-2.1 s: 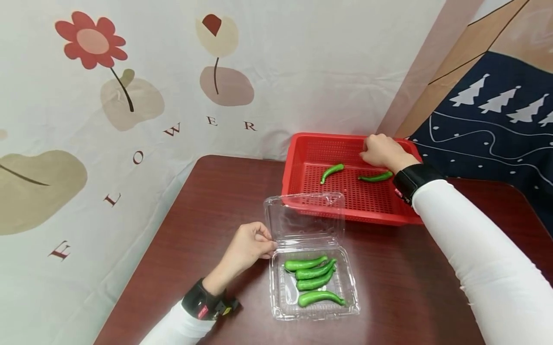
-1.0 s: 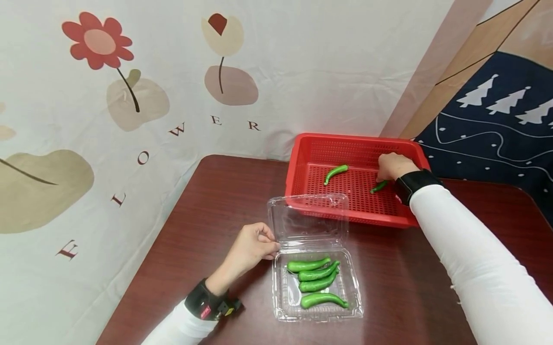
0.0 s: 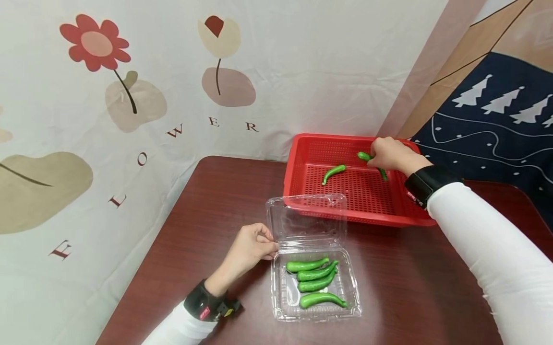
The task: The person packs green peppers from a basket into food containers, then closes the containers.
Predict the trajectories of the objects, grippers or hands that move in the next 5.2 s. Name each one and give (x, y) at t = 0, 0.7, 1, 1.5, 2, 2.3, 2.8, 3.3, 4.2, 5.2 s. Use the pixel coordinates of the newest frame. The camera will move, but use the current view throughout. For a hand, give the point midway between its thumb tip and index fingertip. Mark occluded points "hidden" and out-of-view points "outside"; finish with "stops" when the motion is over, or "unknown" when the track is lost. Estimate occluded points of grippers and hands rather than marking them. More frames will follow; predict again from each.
green pepper: (372, 161) (373, 142) (372, 148) (365, 175) (337, 220) (325, 239) (310, 262) (309, 265) (309, 267) (314, 266)
right hand: (374, 166) (375, 147) (376, 152) (369, 181) (341, 227) (329, 244) (314, 267) (318, 266) (317, 271) (328, 196)

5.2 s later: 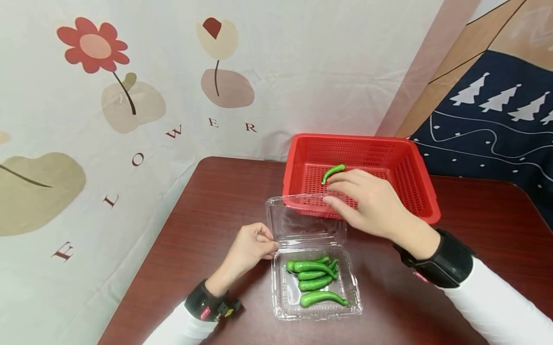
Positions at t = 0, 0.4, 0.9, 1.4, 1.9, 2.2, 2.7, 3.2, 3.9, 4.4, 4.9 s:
green pepper: (332, 171) (332, 171) (332, 171) (326, 176) (334, 181) (335, 180) (337, 173) (340, 166) (344, 155) (341, 165) (336, 196)
right hand: (327, 196) (329, 166) (324, 155) (325, 167) (336, 176) (340, 174) (345, 178) (348, 173) (349, 163) (347, 172) (343, 204)

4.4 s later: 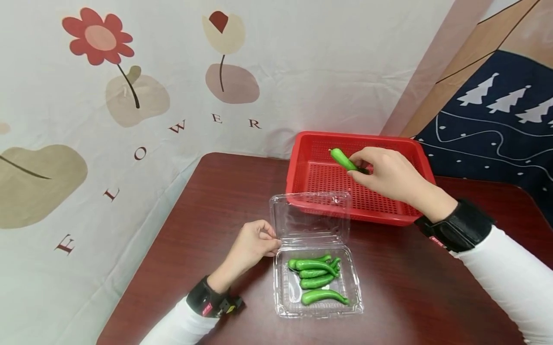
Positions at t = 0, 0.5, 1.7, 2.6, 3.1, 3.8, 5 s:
green pepper: (347, 163) (342, 195) (320, 275) (319, 288) (342, 283) stops
clear plastic clamshell container: (314, 255) (314, 255) (314, 255) (314, 255) (314, 255) (323, 259) (340, 258)
left hand: (279, 244) (280, 245) (281, 245) (281, 245) (281, 244) (289, 244) (306, 239)
right hand: (352, 171) (348, 203) (325, 280) (322, 294) (335, 264) (374, 222) (391, 209)

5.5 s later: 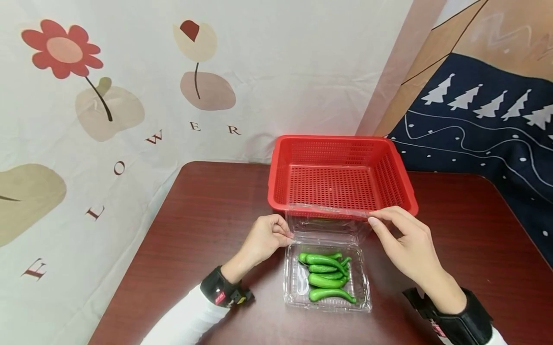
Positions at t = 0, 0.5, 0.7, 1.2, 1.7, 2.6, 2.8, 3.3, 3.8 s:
clear plastic clamshell container: (327, 260) (328, 266) (328, 270) stops
left hand: (292, 241) (293, 241) (292, 242) (291, 243) (283, 249) (289, 285) stops
right hand: (373, 222) (378, 245) (379, 261) (377, 295) (372, 312) (371, 315) (372, 309) (380, 296) (373, 310)

